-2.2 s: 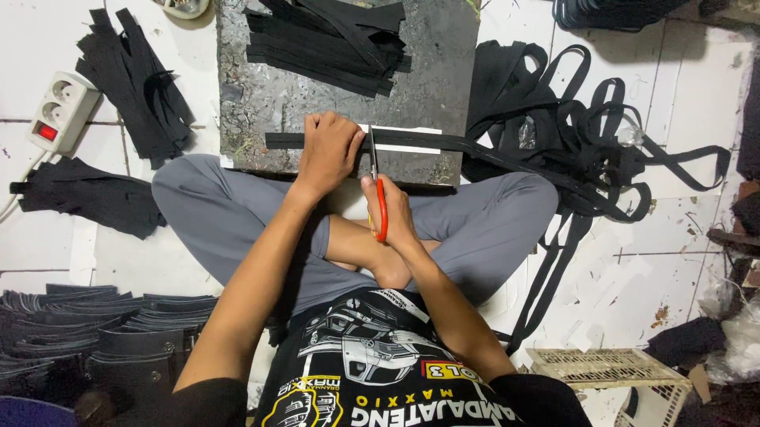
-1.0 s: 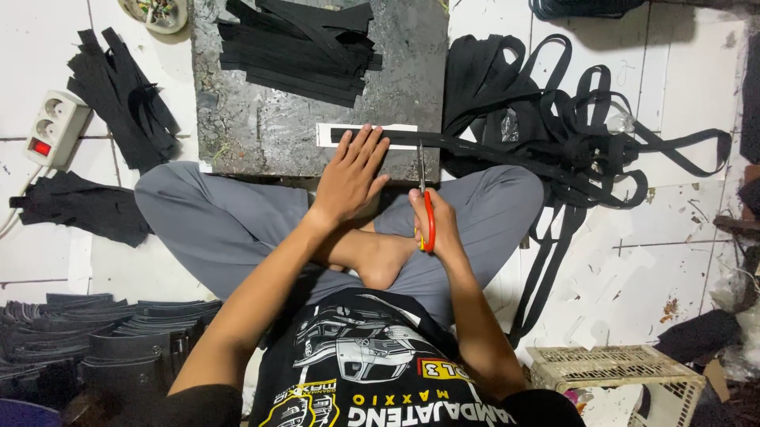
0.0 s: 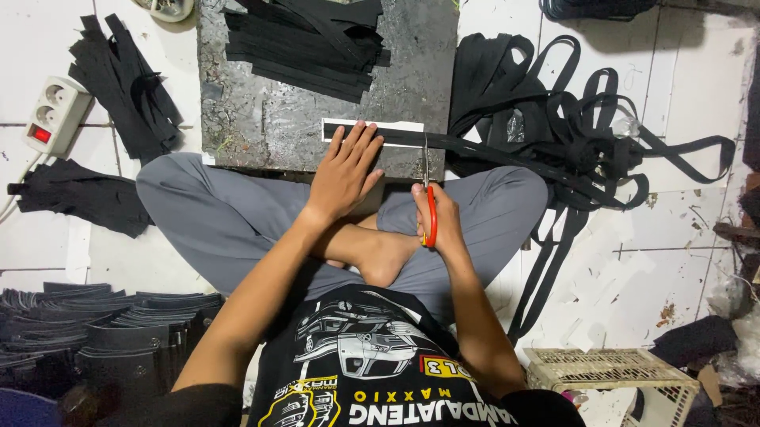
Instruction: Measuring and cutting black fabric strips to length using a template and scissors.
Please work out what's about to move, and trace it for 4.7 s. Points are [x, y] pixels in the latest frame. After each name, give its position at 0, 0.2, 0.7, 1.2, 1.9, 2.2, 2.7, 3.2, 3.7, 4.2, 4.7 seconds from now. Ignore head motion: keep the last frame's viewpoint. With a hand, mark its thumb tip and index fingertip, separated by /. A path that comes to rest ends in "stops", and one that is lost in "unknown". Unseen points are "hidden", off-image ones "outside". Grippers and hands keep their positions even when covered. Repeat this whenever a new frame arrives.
orange-handled scissors: [429, 196] [430, 195] [430, 195] [432, 191] [431, 189] [429, 189] [385, 193] [369, 182] [368, 182] [367, 182] [411, 210]
short black fabric piece: hidden hidden hidden hidden hidden hidden hidden hidden hidden [301, 134] [305, 78]
left hand: [382, 171]/[379, 135] [381, 171]/[379, 135] [380, 171]/[378, 134] [380, 171]/[378, 134] [381, 171]/[384, 136] [380, 171]/[384, 136] [365, 127]/[361, 119] [352, 130]/[345, 131] [354, 130]/[347, 131] [354, 127]/[347, 127] [343, 77]/[337, 45]
right hand: [415, 185]/[412, 197] [416, 184]/[413, 196] [415, 184]/[413, 199] [418, 182]/[414, 193] [417, 178]/[412, 193] [414, 178]/[416, 200] [373, 186]/[372, 194] [355, 175]/[361, 195] [356, 171]/[365, 197] [356, 170]/[361, 194] [401, 199]/[400, 215]

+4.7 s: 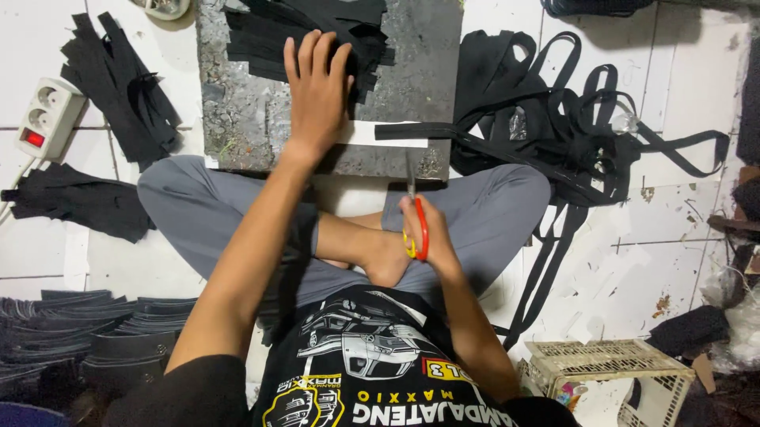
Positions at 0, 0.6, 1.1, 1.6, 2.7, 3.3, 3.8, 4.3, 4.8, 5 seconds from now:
orange-handled scissors: [414, 211] [433, 201] [431, 197] [430, 197] [432, 198] [397, 197] [371, 185] [371, 183] [370, 189] [393, 210]
short black fabric piece: hidden hidden hidden hidden hidden hidden hidden hidden [304, 133] [298, 101]
left hand: [351, 78]/[345, 45] [398, 182]/[397, 137] [394, 175]/[380, 133] [409, 180]/[405, 138] [405, 180]/[403, 137] [378, 141]/[372, 111] [353, 131]/[347, 134] [354, 133]/[349, 131] [352, 127]/[348, 127] [348, 96]/[340, 91]
right hand: [405, 200]/[403, 216] [428, 187]/[416, 199] [418, 188]/[417, 201] [417, 187]/[413, 197] [420, 186]/[415, 200] [385, 190]/[386, 196] [358, 175]/[363, 195] [358, 171]/[361, 192] [358, 178]/[366, 199] [377, 200]/[379, 211]

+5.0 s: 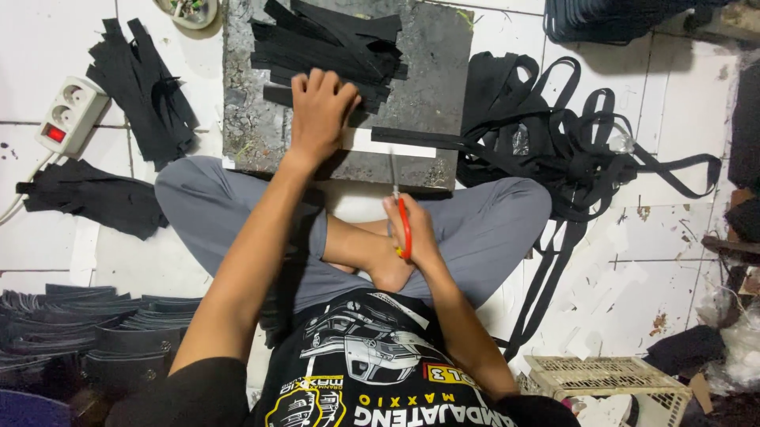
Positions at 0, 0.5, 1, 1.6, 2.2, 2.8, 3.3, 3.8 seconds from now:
orange-handled scissors: [400, 211] [438, 206] [434, 201] [436, 201] [439, 199] [405, 196] [382, 189] [381, 187]
short black fabric piece: [313, 102] [322, 90] stops
left hand: [359, 100]/[351, 95] [418, 184]/[417, 144] [394, 185]/[397, 147] [391, 183]/[393, 148] [391, 181]/[392, 145] [382, 148]/[377, 112] [364, 135]/[359, 136] [364, 136]/[360, 136]
right hand: [384, 201]/[386, 212] [430, 189]/[422, 202] [422, 191]/[420, 206] [423, 189]/[421, 205] [425, 188]/[421, 200] [393, 189]/[394, 194] [369, 181]/[371, 197] [370, 176]/[376, 199]

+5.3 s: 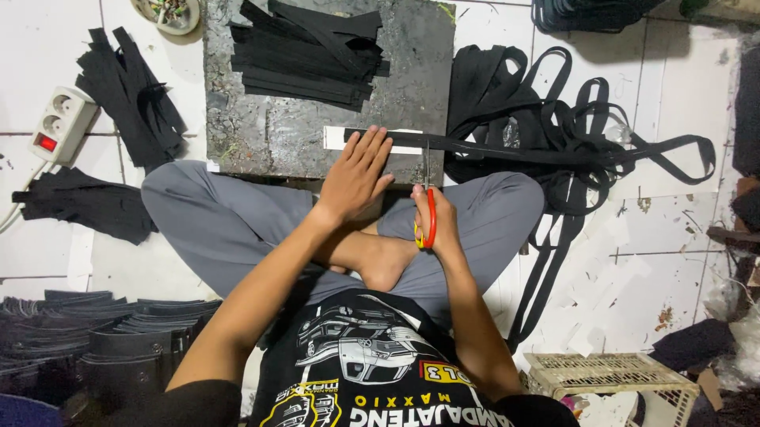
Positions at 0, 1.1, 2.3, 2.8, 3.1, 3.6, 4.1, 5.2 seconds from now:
orange-handled scissors: [427, 200] [428, 200] [415, 198] [370, 193] [372, 190] [377, 201] [434, 210] [431, 200]
short black fabric piece: hidden hidden hidden hidden hidden [303, 128] [306, 97] [306, 97]
left hand: [392, 177]/[388, 137] [372, 180]/[370, 142] [367, 166]/[361, 131] [351, 139]/[347, 139] [353, 142]/[349, 141] [348, 121]/[343, 115] [408, 175]/[405, 133] [407, 180]/[398, 136]
right hand: [417, 186]/[410, 201] [415, 189]/[414, 206] [403, 190]/[405, 205] [357, 185]/[364, 204] [359, 180]/[367, 202] [365, 195]/[372, 213] [427, 192]/[420, 206] [419, 191]/[417, 203]

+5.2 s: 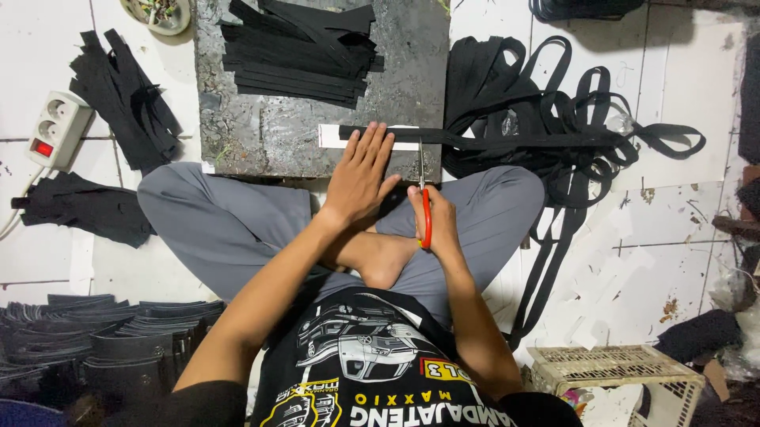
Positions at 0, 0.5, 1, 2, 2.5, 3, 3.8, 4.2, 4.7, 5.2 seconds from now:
orange-handled scissors: [424, 197] [424, 197] [425, 197] [427, 195] [426, 200] [426, 194] [420, 193] [374, 196] [371, 185] [373, 186]
left hand: [399, 176]/[389, 132] [378, 178]/[371, 136] [379, 178]/[373, 136] [376, 177]/[371, 136] [377, 175]/[374, 136] [377, 176]/[374, 136] [373, 169]/[366, 129] [352, 131]/[347, 132] stops
right hand: [411, 188]/[410, 200] [411, 187]/[409, 200] [411, 188]/[410, 201] [413, 186]/[413, 199] [414, 186]/[410, 201] [412, 184]/[412, 200] [406, 186]/[410, 201] [361, 190]/[365, 197] [357, 176]/[362, 194] [362, 175]/[365, 194]

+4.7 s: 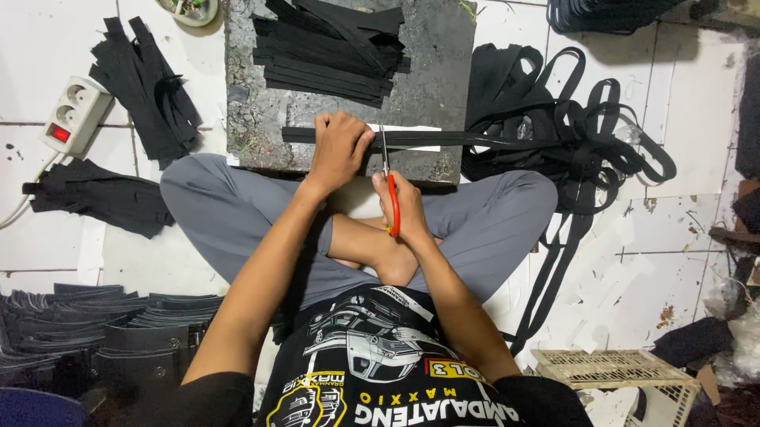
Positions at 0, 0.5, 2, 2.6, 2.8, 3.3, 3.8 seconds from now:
orange-handled scissors: [389, 184] [391, 185] [447, 206] [441, 199] stops
short black fabric piece: hidden [333, 137] [318, 86] stops
left hand: [372, 134]/[367, 136] [373, 135]/[367, 135] [379, 169]/[376, 134] [416, 177]/[411, 132] stops
right hand: [376, 175]/[379, 192] [381, 173]/[382, 192] [437, 192]/[432, 209] [428, 190]/[427, 206] [428, 191]/[426, 202] [432, 190]/[428, 203] [434, 188]/[432, 206]

